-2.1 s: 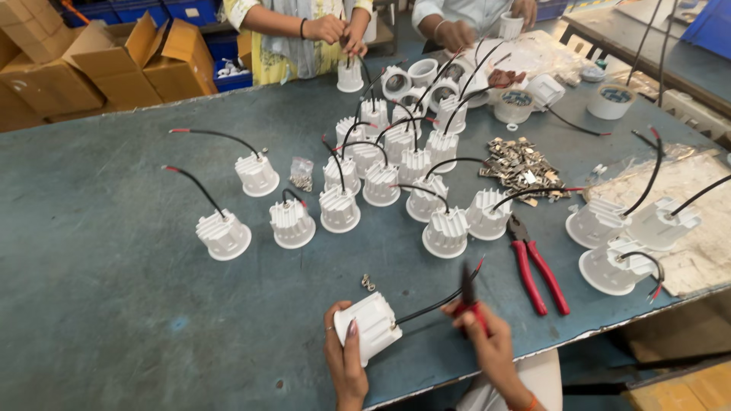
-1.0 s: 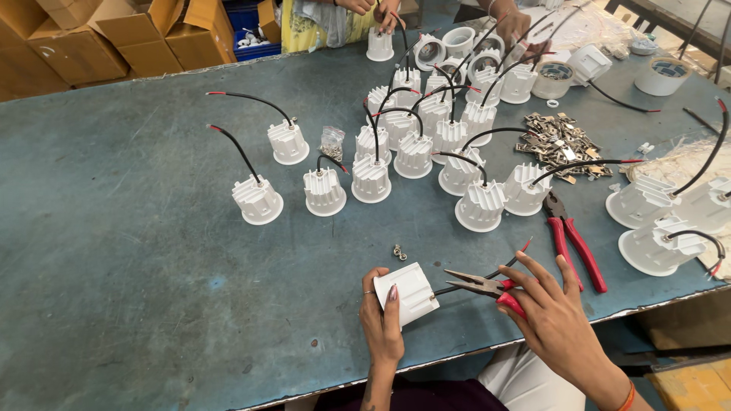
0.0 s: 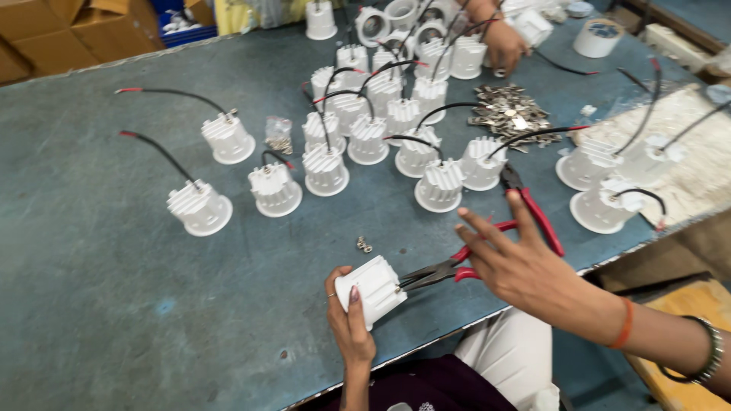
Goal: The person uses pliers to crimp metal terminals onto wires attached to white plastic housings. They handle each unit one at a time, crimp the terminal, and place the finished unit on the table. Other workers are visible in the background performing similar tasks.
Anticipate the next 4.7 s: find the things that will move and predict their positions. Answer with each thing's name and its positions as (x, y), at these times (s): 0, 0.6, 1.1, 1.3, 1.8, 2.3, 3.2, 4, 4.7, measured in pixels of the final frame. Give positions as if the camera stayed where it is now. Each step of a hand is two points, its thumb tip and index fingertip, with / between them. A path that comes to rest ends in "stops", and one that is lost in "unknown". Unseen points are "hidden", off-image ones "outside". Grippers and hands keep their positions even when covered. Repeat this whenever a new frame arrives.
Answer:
red-handled needle-nose pliers: (450, 268) (497, 283) (536, 278) (547, 269) (533, 241) (474, 228) (494, 240) (489, 233) (483, 234)
white plastic housing with black wire: (370, 291) (403, 302) (417, 302) (417, 296) (405, 281) (381, 266) (411, 271) (408, 263) (407, 263)
left hand: (351, 290)/(348, 268) (385, 301)/(379, 277) (399, 298)/(390, 274) (399, 291)/(388, 268) (384, 275)/(378, 250) (356, 261)/(355, 239) (389, 269)/(388, 247) (388, 261)/(387, 238) (386, 262)/(387, 241)
right hand: (489, 273)/(477, 250) (537, 287)/(531, 267) (577, 283)/(570, 263) (588, 274)/(582, 255) (585, 245)/(575, 222) (527, 222)/(509, 194) (540, 232)/(537, 222) (522, 227)/(525, 215) (523, 223)/(510, 204)

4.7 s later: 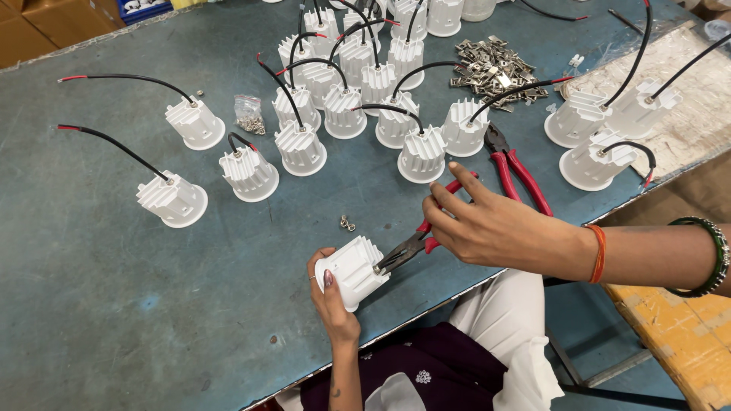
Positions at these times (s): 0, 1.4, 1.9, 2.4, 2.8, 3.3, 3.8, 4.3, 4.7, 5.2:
red-handled needle-nose pliers: (418, 241) (412, 204) (404, 207) (403, 207) (397, 210) (395, 208) (397, 209) (399, 211) (390, 209) (390, 199)
white plastic housing with black wire: (352, 272) (344, 238) (338, 238) (340, 238) (336, 241) (333, 241) (336, 242) (337, 244) (328, 240) (325, 221)
left hand: (326, 275)/(332, 248) (321, 239)/(332, 219) (316, 239)/(325, 220) (317, 239)/(326, 222) (313, 242)/(322, 223) (311, 243)/(320, 224) (313, 243)/(322, 224) (313, 246)/(323, 227) (305, 240)/(315, 223) (304, 220)/(315, 207)
right hand: (458, 227)/(444, 207) (432, 206)/(440, 179) (426, 212)/(421, 183) (436, 203)/(419, 184) (434, 201)/(417, 183) (429, 198)/(414, 181) (433, 198)/(416, 181) (422, 214)/(418, 187) (409, 211)/(415, 182) (403, 205)/(424, 181)

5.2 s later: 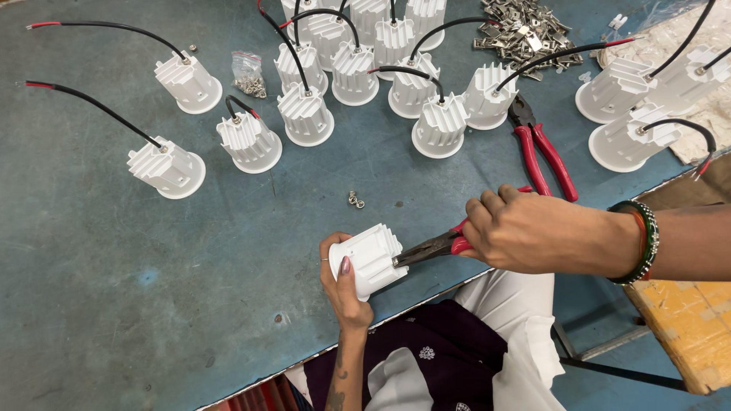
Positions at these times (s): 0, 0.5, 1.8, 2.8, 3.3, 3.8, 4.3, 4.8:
red-handled needle-nose pliers: (449, 242) (456, 239) (457, 230) (448, 227) (468, 235) (459, 214) (435, 206) (435, 206)
white plastic housing with black wire: (368, 260) (376, 254) (384, 258) (370, 232) (393, 245) (357, 304) (416, 294) (679, 236)
left hand: (345, 262)/(353, 240) (358, 258)/(361, 233) (366, 263)/(369, 235) (350, 230)/(358, 210) (381, 249)/(379, 221) (337, 343)/(335, 281) (412, 285)/(407, 237) (479, 250)/(478, 215)
right hand: (466, 252)/(492, 223) (489, 253)/(499, 228) (508, 252)/(514, 212) (479, 222)/(509, 191) (531, 237)/(538, 215) (534, 248)/(550, 234) (606, 382)/(582, 268) outside

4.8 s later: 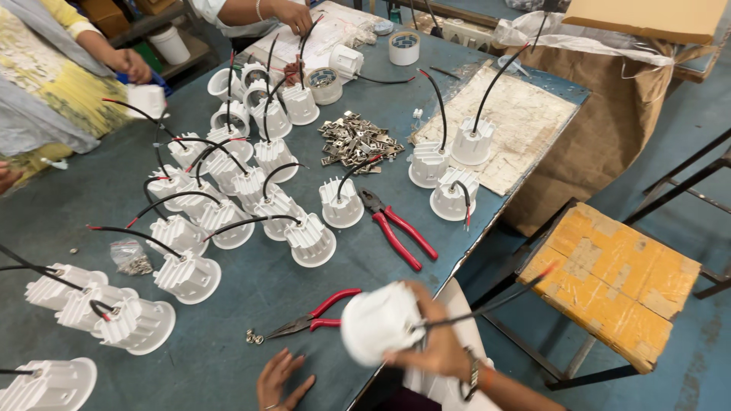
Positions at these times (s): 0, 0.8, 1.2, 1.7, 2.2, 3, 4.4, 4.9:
red-handled needle-nose pliers: (311, 321) (311, 321) (311, 321) (311, 321) (311, 321) (311, 321) (313, 340) (334, 319)
white plastic housing with black wire: (383, 324) (434, 236) (414, 214) (422, 203) stops
left hand: (310, 369)/(299, 343) (295, 338)/(297, 324) (289, 349)/(293, 335) (283, 359)/(294, 337) (266, 352)/(274, 332) (280, 362)/(286, 340) outside outside
right hand: (385, 361)/(395, 285) (433, 249)/(459, 205) (408, 230)/(435, 198) (407, 218)/(415, 220) (354, 229)/(367, 204) (365, 248)/(365, 223) outside/(280, 379) (286, 394)/(301, 380)

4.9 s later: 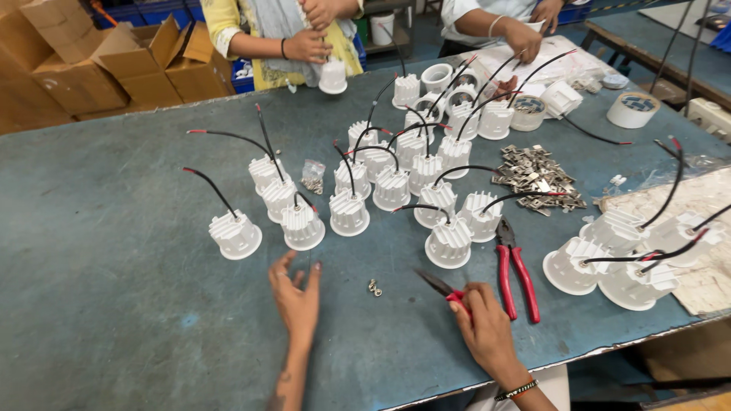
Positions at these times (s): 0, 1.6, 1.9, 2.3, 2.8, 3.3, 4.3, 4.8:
red-handled needle-nose pliers: (453, 297) (448, 297) (456, 294) (452, 293) (463, 275) (403, 356) (406, 385) (410, 384)
white plastic housing with black wire: (302, 226) hidden hidden hidden (315, 358) (294, 360) outside outside
right hand: (451, 303)/(464, 302) (472, 319)/(469, 318) (476, 311)/(471, 308) (462, 306)/(456, 311) (440, 305)/(437, 299) (405, 371)/(411, 351) outside outside

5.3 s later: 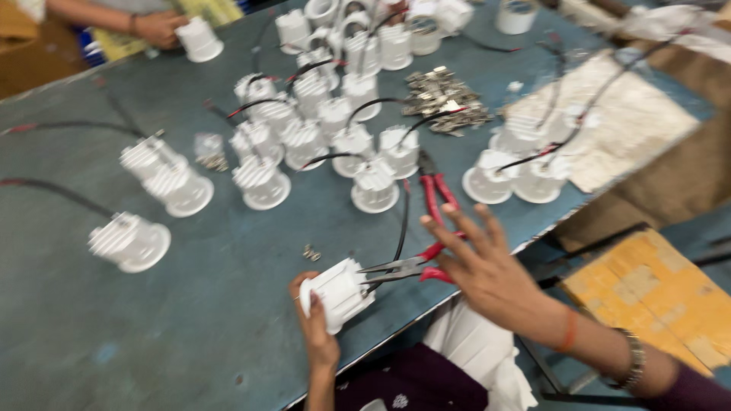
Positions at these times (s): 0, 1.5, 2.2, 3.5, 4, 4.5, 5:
red-handled needle-nose pliers: (420, 265) (383, 286) (389, 289) (373, 291) (373, 296) (411, 336) (400, 273)
white plastic housing with black wire: (337, 293) (324, 305) (314, 303) (310, 308) (306, 311) (325, 329) (315, 306)
left hand: (313, 295)/(314, 275) (294, 307)/(305, 284) (285, 303)/(299, 281) (276, 312)/(293, 288) (275, 314)/(290, 290) (298, 331)/(309, 301) (282, 308)/(297, 284)
right hand: (448, 278)/(443, 259) (429, 269)/(409, 252) (400, 304)/(428, 284) (408, 293)/(400, 259) (389, 307)/(405, 271) (411, 327)/(457, 353) (429, 282)/(430, 251)

